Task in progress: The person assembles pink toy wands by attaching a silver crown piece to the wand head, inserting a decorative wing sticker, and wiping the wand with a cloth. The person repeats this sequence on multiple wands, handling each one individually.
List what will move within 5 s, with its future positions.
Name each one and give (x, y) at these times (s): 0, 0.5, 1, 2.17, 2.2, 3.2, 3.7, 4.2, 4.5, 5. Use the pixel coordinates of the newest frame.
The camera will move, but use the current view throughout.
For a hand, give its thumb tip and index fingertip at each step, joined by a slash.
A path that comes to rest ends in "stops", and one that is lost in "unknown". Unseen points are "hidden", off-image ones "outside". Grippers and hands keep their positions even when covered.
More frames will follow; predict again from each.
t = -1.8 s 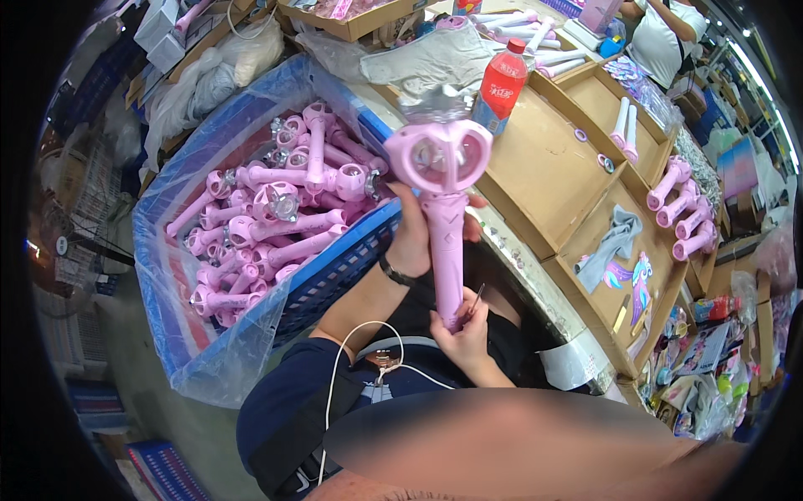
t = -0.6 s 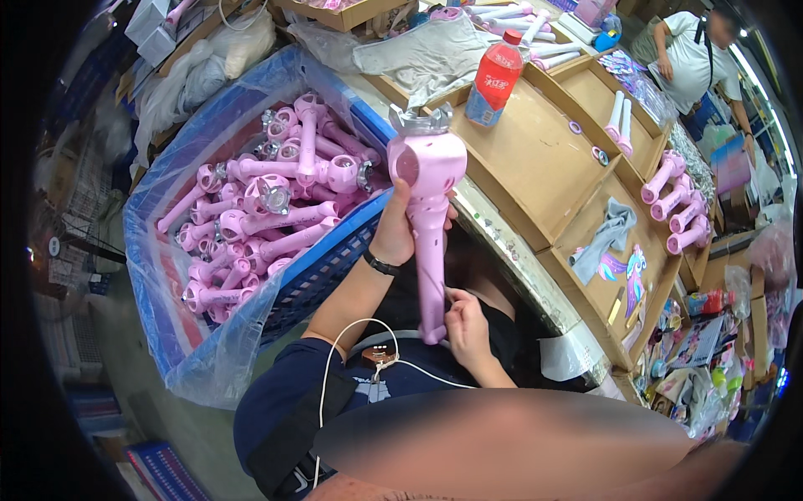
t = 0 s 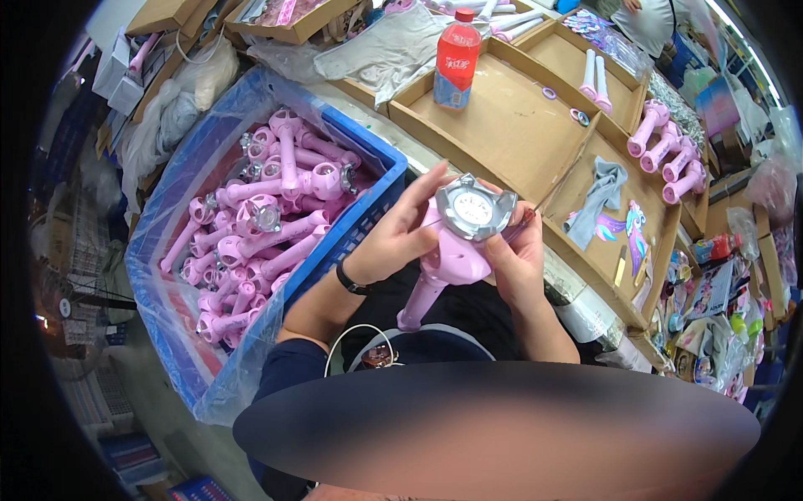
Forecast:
pink toy wand with silver crown: (447, 259) (445, 277) (443, 285) (462, 270) (460, 272) (440, 246) (387, 207) (368, 202) (396, 214) (412, 226)
small screwdriver: (527, 218) (526, 203) (536, 210) (557, 214) (557, 213) (548, 200) (448, 270) (444, 277) (466, 290) (475, 271)
left hand: (436, 232)/(447, 167) (448, 270)/(457, 172) (455, 280)/(466, 184) (463, 275)/(466, 180) (465, 266)/(474, 178) (461, 267)/(435, 225) (391, 226)/(393, 203) (366, 209)/(358, 174) (401, 227)/(407, 193) (371, 166)/(360, 145)
right hand: (483, 242)/(508, 211) (474, 274)/(501, 221) (468, 281)/(505, 230) (496, 263)/(535, 218) (497, 265)/(534, 220) (532, 197)/(535, 192) (397, 308)/(429, 285) (401, 304)/(428, 288) (421, 314)/(450, 299) (449, 321)/(462, 290)

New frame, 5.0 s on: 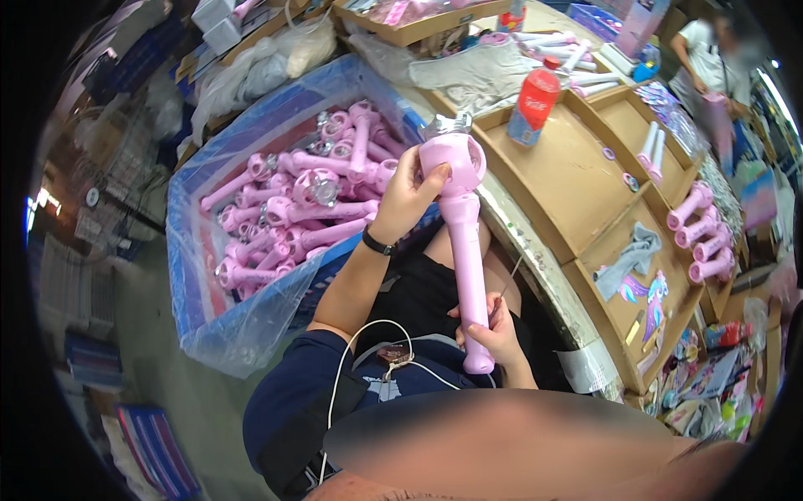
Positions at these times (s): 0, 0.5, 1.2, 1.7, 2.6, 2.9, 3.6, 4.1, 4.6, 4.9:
pink toy wand with silver crown: (463, 232) (451, 221) (449, 230) (454, 225) (450, 224) (464, 221) (475, 223) (483, 234) (491, 260) (506, 269)
small screwdriver: (504, 291) (506, 292) (481, 311) (492, 295) (507, 262) (507, 254) (537, 262) (535, 264) (585, 237) (563, 219)
left hand: (444, 168)/(438, 148) (386, 158)/(411, 133) (426, 185)/(406, 150) (421, 189)/(478, 213) (429, 177)/(471, 201) (459, 186)/(476, 196) (497, 229)/(473, 185) (502, 237)/(485, 198) (514, 258)/(506, 214) (521, 275)/(516, 229)
right hand: (468, 328)/(487, 306) (454, 331)/(481, 311) (456, 326)/(479, 315) (444, 316)/(471, 301) (504, 270)/(512, 259) (508, 260)/(516, 248) (537, 263)/(542, 252) (546, 267)/(546, 262) (585, 233)/(601, 221) (556, 257)/(564, 235)

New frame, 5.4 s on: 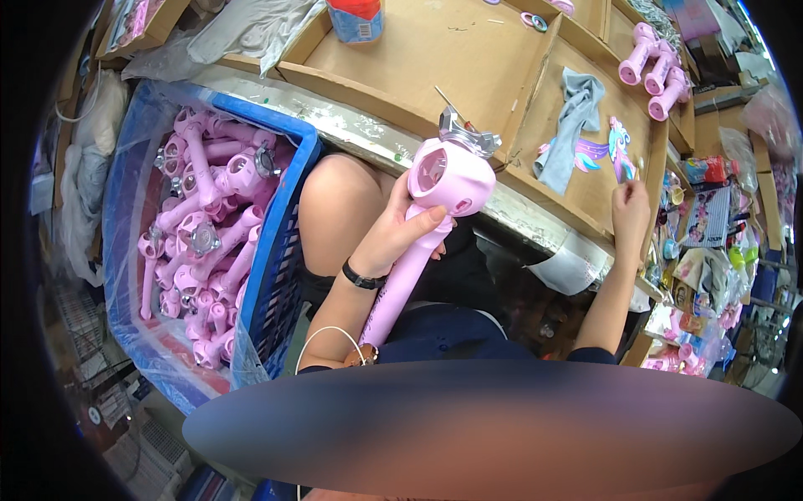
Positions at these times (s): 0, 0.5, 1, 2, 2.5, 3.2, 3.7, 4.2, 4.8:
pink toy wand with silver crown: (427, 225) (426, 229) (427, 228) (423, 222) (418, 218) (408, 224) (348, 246) (349, 245) (428, 256)
small screwdriver: (447, 100) (447, 100) (447, 100) (447, 100) (447, 100) (453, 106) (457, 111) (483, 231) (516, 253)
small knife with yellowish handle: (625, 185) (518, 207) (525, 200) (508, 204) (605, 178) (598, 203) stops
left hand: (441, 209)/(430, 169) (446, 211)/(429, 169) (445, 211)/(429, 168) (436, 238)/(399, 172) (419, 226)/(424, 206) (427, 253)/(403, 199) (267, 301)/(292, 179) (363, 324)/(295, 225) (451, 319)/(399, 245)
right hand: (618, 185)/(621, 185) (497, 197)/(512, 189) (506, 192)/(521, 184) (522, 187)/(505, 168) (604, 181)/(604, 176) (449, 218)/(487, 148) (437, 122)/(447, 106) (502, 244)/(500, 231) (527, 272)/(527, 256)

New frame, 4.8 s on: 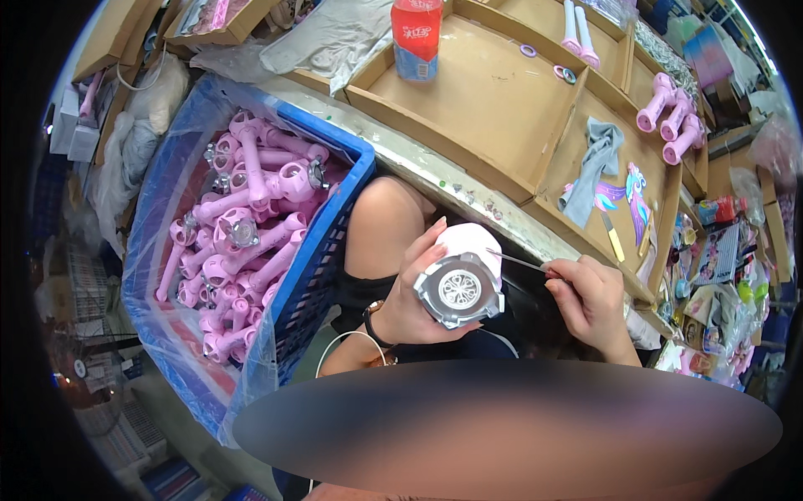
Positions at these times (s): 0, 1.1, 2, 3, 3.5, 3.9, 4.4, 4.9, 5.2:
pink toy wand with silver crown: (464, 263) (468, 264) (384, 225) (387, 242) (406, 245) (407, 242) (407, 241) (416, 242) (404, 232)
small screwdriver: (540, 267) (541, 265) (558, 174) (528, 107) (513, 80) stops
purple and blue decorative wing: (637, 200) (637, 200) (637, 200) (528, 110) (451, 166) (533, 240) (529, 222) (538, 247) (509, 162)
left hand: (477, 327)/(443, 245) (478, 324)/(452, 254) (334, 277)/(297, 207) (302, 201)/(395, 160) (333, 194)/(418, 183) (345, 192)/(407, 171) (339, 197)/(399, 167) (352, 197)/(407, 171) (383, 202)/(410, 176)
right hand: (548, 285)/(548, 269) (545, 275)/(546, 260) (561, 189)/(570, 172) (573, 168)/(591, 147) (447, 218)/(456, 232) (448, 233)/(440, 244) (448, 228)/(442, 242) (449, 231)/(437, 244) (464, 204)/(458, 223)

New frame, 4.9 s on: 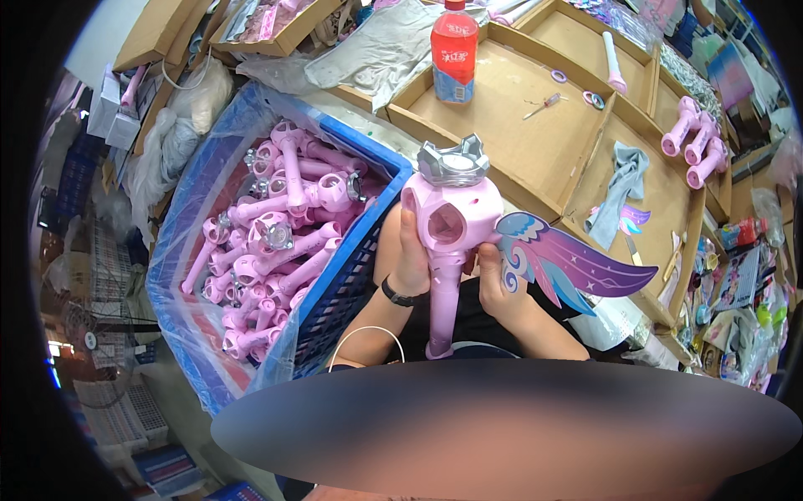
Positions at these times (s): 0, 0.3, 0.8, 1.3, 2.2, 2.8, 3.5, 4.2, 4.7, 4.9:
pink toy wand with silver crown: (447, 254) (437, 243) (466, 245) (471, 253) (472, 249) (379, 216) (386, 223) (463, 206) stops
purple and blue decorative wing: (561, 261) (537, 181) (587, 215) (575, 267) (566, 266) (623, 242) stops
left hand: (390, 208)/(442, 188) (419, 213)/(445, 192) (460, 248)/(476, 219) (488, 256)/(482, 227) (489, 250)/(485, 227) (312, 177)/(370, 166) (315, 195)/(365, 165) (448, 206)/(467, 182) (466, 229)/(464, 189) (439, 202)/(467, 192)
right hand: (479, 244)/(467, 257) (495, 221)/(488, 239) (529, 224)/(509, 208) (498, 251)/(491, 257) (499, 245)/(490, 253) (608, 220)/(579, 219) (490, 292)/(449, 288) (485, 337)/(471, 318) (476, 336)/(469, 316) (474, 338)/(466, 319)

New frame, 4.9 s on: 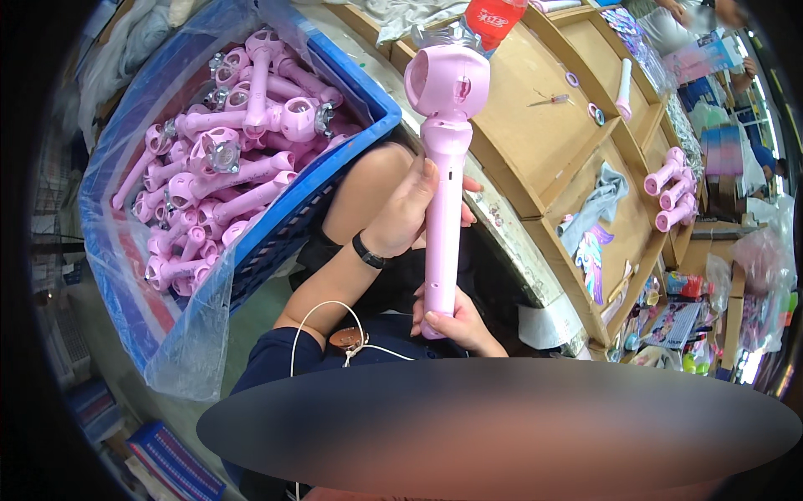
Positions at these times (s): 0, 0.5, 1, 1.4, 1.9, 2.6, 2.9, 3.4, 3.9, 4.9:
pink toy wand with silver crown: (444, 175) (460, 181) (484, 201) (483, 195) (490, 201) (498, 210) (499, 210) (498, 211) (494, 200) hidden
small knife with yellowish handle: hidden hidden hidden hidden (587, 283) (523, 227) (528, 223) (522, 233) (603, 276) hidden
purple and blue decorative wing: (590, 263) (590, 263) (590, 263) (595, 266) (617, 248) stops
left hand: (432, 164)/(459, 161) (442, 178)/(468, 173) (469, 184)/(486, 211) (467, 177)/(496, 200) (470, 185)/(500, 207) (477, 187)/(505, 226) (480, 189)/(503, 221) (481, 191)/(502, 220) (501, 223)/(499, 204) (301, 245)/(310, 248)
right hand: (426, 317)/(417, 293) (434, 319)/(415, 293) (582, 270)/(588, 261) (589, 259)/(598, 260) (584, 284)/(590, 282) (511, 241)/(520, 233) (513, 238)/(523, 232) (517, 241)/(527, 235) (589, 272)/(609, 266) (672, 145)/(669, 149)

